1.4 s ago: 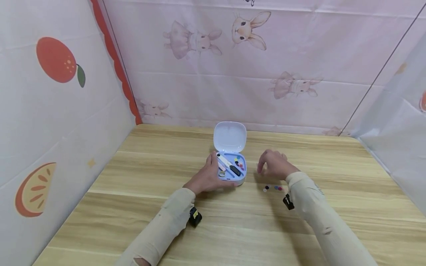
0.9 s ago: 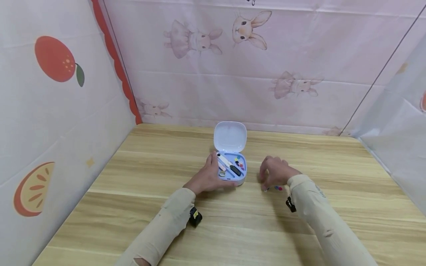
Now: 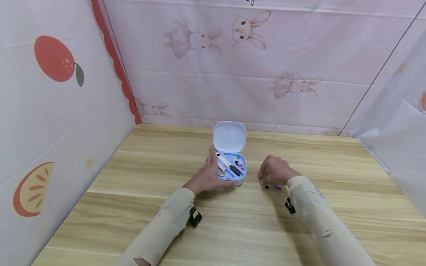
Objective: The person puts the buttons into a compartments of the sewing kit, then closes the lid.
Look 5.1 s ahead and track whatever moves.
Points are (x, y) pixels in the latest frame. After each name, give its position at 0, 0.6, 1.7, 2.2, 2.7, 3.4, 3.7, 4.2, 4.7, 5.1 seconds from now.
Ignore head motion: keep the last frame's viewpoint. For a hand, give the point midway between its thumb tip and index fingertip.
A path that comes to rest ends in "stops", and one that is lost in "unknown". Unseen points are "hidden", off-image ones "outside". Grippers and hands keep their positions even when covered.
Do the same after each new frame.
pale pink button: (260, 183) (259, 177) (258, 177) (257, 176) (253, 164) (242, 159) (242, 159) (241, 160) hidden hidden
right hand: (257, 181) (256, 177) (257, 177) (256, 176) (251, 164) (239, 162) (239, 162) (238, 161) (237, 161) (240, 157)

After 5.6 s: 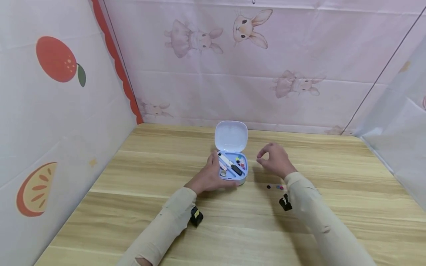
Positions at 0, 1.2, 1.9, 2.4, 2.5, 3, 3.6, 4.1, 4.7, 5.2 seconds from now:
black button: (268, 187) (265, 185) (264, 182) (263, 178) (262, 177) (262, 175) (262, 175) (263, 175) (258, 167) (247, 164)
right hand: (254, 160) (260, 181) (261, 179) (260, 177) (259, 177) (259, 175) (260, 175) (262, 174) (258, 168) (246, 164)

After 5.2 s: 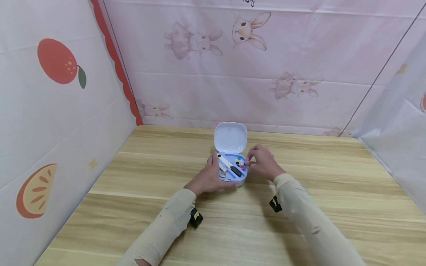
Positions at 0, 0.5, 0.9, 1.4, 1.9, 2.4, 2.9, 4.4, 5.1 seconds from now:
gray button: (273, 188) (273, 188) (273, 188) (273, 188) (273, 188) (273, 188) (273, 188) (266, 182) (265, 177)
right hand: (246, 165) (242, 167) (241, 167) (240, 167) (241, 166) (253, 166) (262, 173) (262, 180) (261, 177)

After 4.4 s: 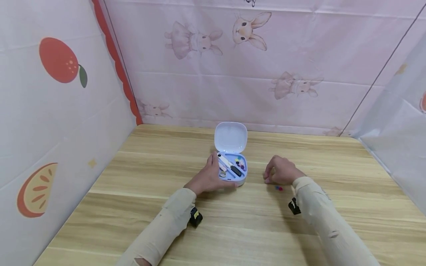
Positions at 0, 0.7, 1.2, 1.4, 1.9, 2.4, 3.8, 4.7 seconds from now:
gray button: (266, 182) (265, 177) (265, 176) (265, 176) (265, 176) (259, 171) (240, 163) hidden
right hand: (262, 180) (261, 176) (262, 176) (262, 176) (263, 175) (260, 169) (238, 164) (243, 160)

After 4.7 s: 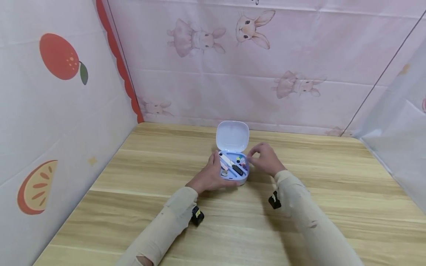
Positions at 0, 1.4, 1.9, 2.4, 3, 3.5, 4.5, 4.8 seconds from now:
blue button: hidden (276, 184) (272, 180) (269, 178) (265, 176) (265, 176) (253, 164) (248, 161)
right hand: (245, 159) (273, 183) (269, 180) (265, 177) (261, 176) (262, 176) (252, 165) (246, 162)

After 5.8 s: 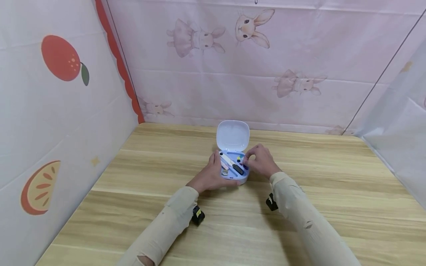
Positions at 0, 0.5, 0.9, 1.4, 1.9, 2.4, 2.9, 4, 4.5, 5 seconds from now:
red button: (283, 187) (283, 187) (283, 187) (283, 187) (280, 185) (273, 182) (266, 177) (264, 174) (263, 172) (253, 159)
right hand: (242, 163) (246, 159) (266, 163) (279, 178) (277, 186) (270, 182) (261, 176) (261, 172) (262, 170) (252, 159)

